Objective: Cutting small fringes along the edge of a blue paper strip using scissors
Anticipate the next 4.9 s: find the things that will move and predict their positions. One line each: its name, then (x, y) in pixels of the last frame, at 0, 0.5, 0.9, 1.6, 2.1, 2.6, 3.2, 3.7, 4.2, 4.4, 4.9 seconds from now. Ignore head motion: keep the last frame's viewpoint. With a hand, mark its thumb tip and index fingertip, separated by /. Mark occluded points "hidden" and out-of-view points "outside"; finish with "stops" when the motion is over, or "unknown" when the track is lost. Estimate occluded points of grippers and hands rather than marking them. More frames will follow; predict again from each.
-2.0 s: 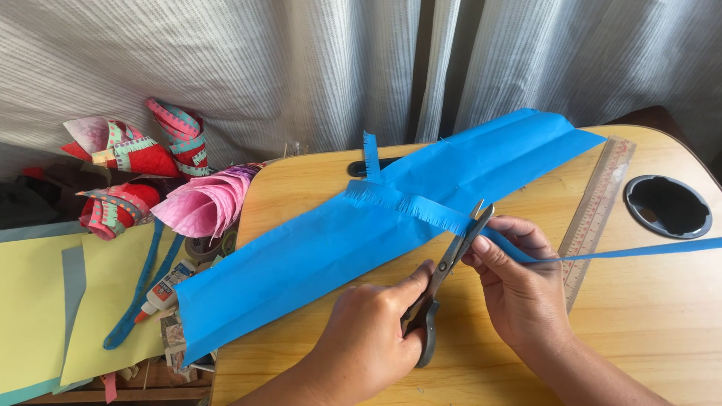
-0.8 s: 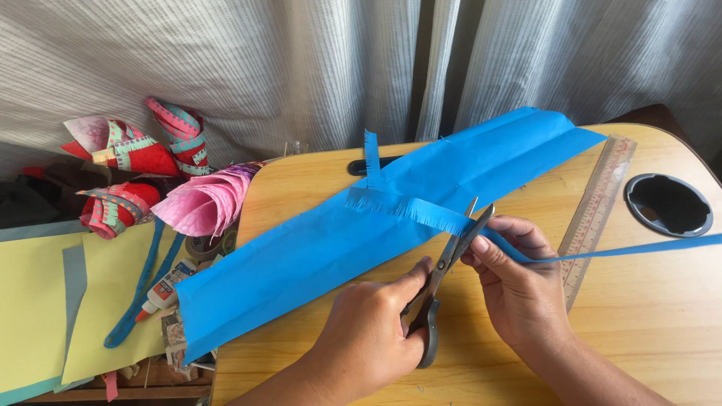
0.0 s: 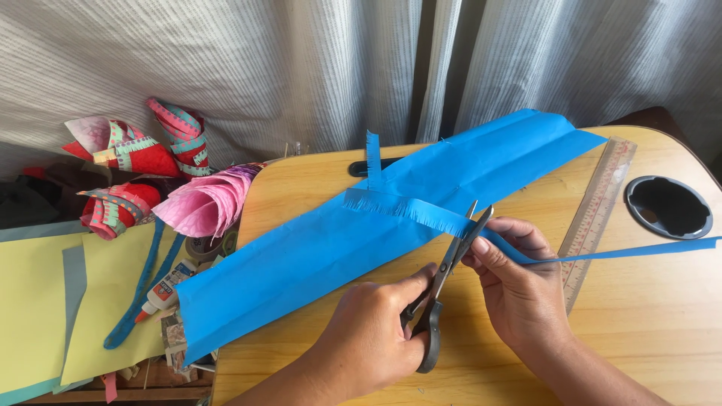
black-handled scissors: (443, 270) (434, 275) (417, 266) (443, 276) (450, 272) (450, 270) (449, 269) (449, 270) (449, 269) (448, 269) (451, 276)
fringed blue paper strip: (447, 221) (451, 217) (453, 229) (463, 230) (461, 236) (458, 236) (456, 236) (456, 236) (457, 234) (456, 234) (465, 228)
left hand: (422, 333)/(443, 269) (418, 338)/(441, 275) (421, 331)/(425, 265) (425, 334)/(437, 257) (429, 329)/(445, 256) (430, 325)/(442, 254) (428, 325)/(442, 254) (424, 325)/(441, 258) (425, 323)/(441, 256) (425, 323)/(442, 257) (431, 337)/(446, 261)
right hand: (479, 245)/(490, 229) (487, 239)/(495, 223) (483, 238)/(489, 235) (488, 239)/(495, 236) (491, 245)/(495, 242) (491, 247)/(500, 242) (490, 246)/(500, 243) (489, 246)/(499, 243) (489, 246)/(499, 243) (490, 246)/(500, 243) (504, 239)/(506, 234)

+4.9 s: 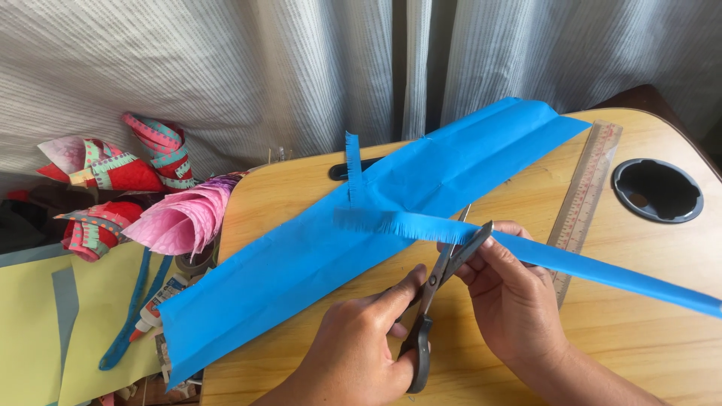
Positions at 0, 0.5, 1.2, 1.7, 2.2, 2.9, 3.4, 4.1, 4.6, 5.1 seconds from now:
left hand: (414, 347)/(426, 267) (420, 343)/(431, 264) (420, 342)/(425, 265) (418, 338)/(422, 261) (418, 339)/(424, 262) (417, 335)/(425, 264) (418, 333)/(425, 264) (419, 334)/(424, 263) (418, 332)/(423, 264) (417, 341)/(423, 263)

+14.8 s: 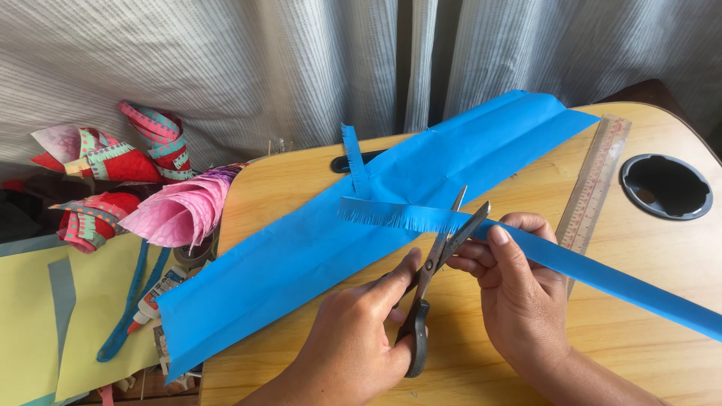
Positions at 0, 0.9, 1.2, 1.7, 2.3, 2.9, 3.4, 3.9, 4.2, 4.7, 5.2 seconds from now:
fringed blue paper strip: (442, 221) (437, 219) (435, 218) (432, 217) (428, 218) (428, 216) (428, 216) (437, 226) (439, 222) stops

